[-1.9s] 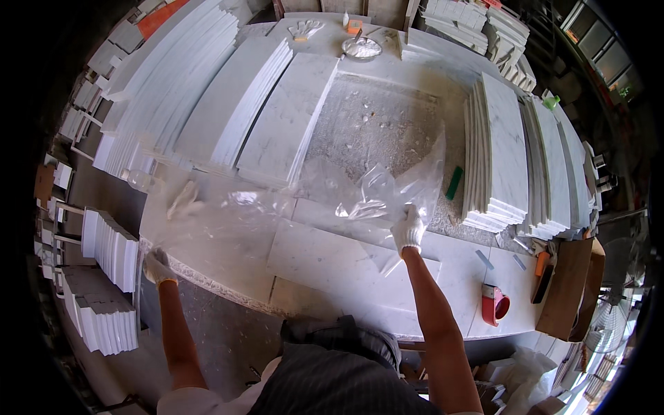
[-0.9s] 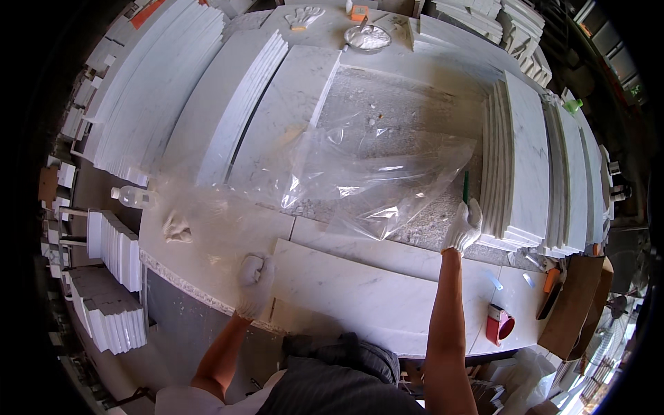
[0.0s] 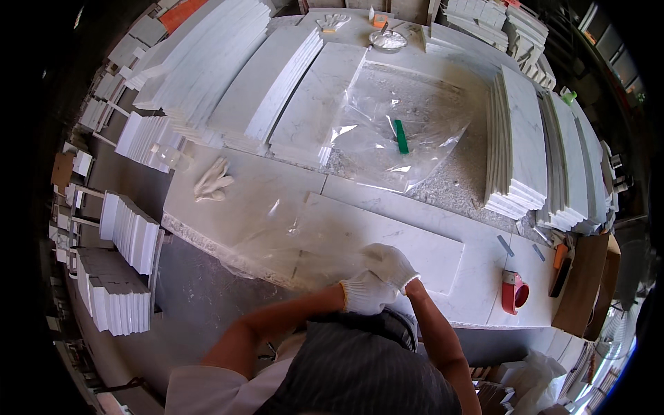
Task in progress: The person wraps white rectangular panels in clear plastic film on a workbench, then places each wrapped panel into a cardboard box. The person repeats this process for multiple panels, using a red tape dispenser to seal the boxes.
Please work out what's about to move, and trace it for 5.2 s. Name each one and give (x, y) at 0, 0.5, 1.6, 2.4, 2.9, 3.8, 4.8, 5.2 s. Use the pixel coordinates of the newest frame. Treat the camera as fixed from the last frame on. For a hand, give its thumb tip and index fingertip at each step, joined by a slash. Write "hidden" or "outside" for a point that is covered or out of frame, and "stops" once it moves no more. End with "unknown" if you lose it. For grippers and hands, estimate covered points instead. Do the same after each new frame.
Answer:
clear plastic film sheet: (301, 249) (364, 256) (344, 273) (373, 285) (373, 284) (393, 275) (376, 284) (366, 281)
left hand: (381, 301)/(381, 297) (380, 292)/(381, 272) (345, 258)/(352, 245) (403, 282)/(410, 265) (409, 255)/(410, 246) (449, 275)/(465, 264) (358, 329)/(368, 312) (303, 312)/(301, 308)
right hand: (364, 260)/(367, 249) (436, 271)/(422, 278) (408, 287)/(395, 296) (421, 322)/(408, 326) (417, 326)/(412, 327) (434, 288)/(450, 279) (439, 275)/(451, 262) (439, 275)/(451, 262)

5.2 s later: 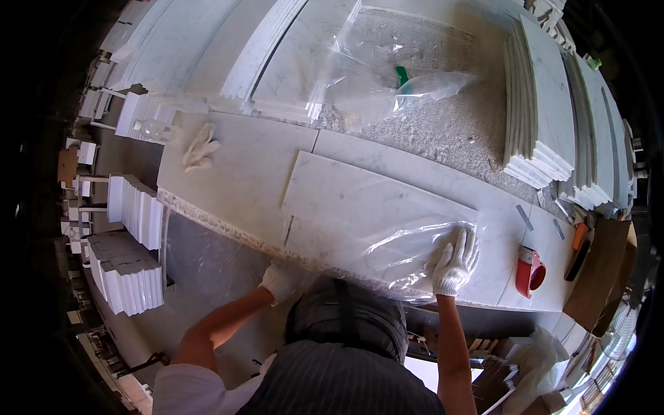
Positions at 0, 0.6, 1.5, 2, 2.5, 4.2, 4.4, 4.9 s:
clear plastic film sheet: (368, 249) (359, 241) (368, 237) (364, 235) (364, 236) (373, 232) stops
left hand: (301, 282)/(300, 278) (294, 217)/(286, 216) (296, 205)/(286, 200) (288, 221)/(280, 220) (284, 221)/(278, 224) (282, 220)/(274, 223) stops
right hand: (450, 246)/(464, 231) (450, 243)/(464, 228) (450, 236)/(461, 222) (450, 237)/(461, 223) (448, 238)/(458, 223) (459, 233)/(481, 224) (461, 234)/(484, 229) (469, 235)/(470, 240)

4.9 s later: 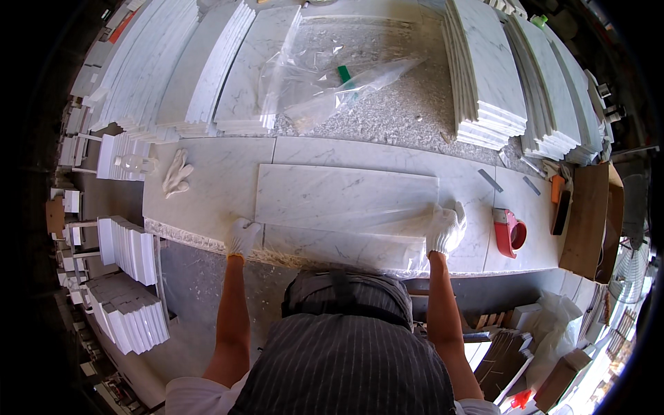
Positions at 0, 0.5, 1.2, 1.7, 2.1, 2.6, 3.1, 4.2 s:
clear plastic film sheet: (342, 223) (342, 224) (345, 226) (341, 225) (347, 230) (349, 219) (343, 211) (356, 249)
white rectangular marble panel: (195, 60) (195, 60) (195, 60) (195, 60) (195, 60) (195, 60) (195, 60) (209, 50)
left hand: (256, 225)/(250, 228) (256, 225)/(249, 226) (415, 221)/(425, 204) (410, 212)/(420, 194) (362, 205)/(362, 182) (329, 237)/(325, 216) (265, 189)/(257, 172) (236, 54)/(209, 43)
right hand: (437, 208)/(440, 214) (438, 209)/(443, 216) (449, 213)/(455, 217) (409, 212)/(421, 195) (418, 206)/(435, 188) (419, 206)/(436, 188) (421, 209)/(437, 191) (421, 215)/(438, 196)

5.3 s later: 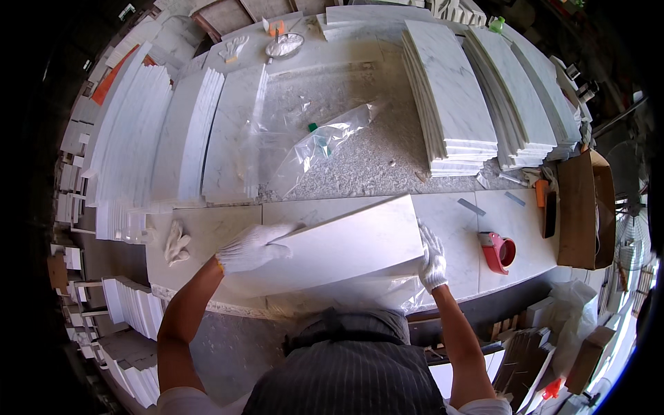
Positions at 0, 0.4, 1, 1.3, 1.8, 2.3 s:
white rectangular marble panel: (327, 249) (337, 262) (337, 259) (335, 250) stops
left hand: (286, 252)/(295, 227) (324, 253)/(336, 238) (319, 209)/(319, 195) (275, 256)/(254, 241) (268, 257)/(261, 256) (219, 198)/(213, 193)

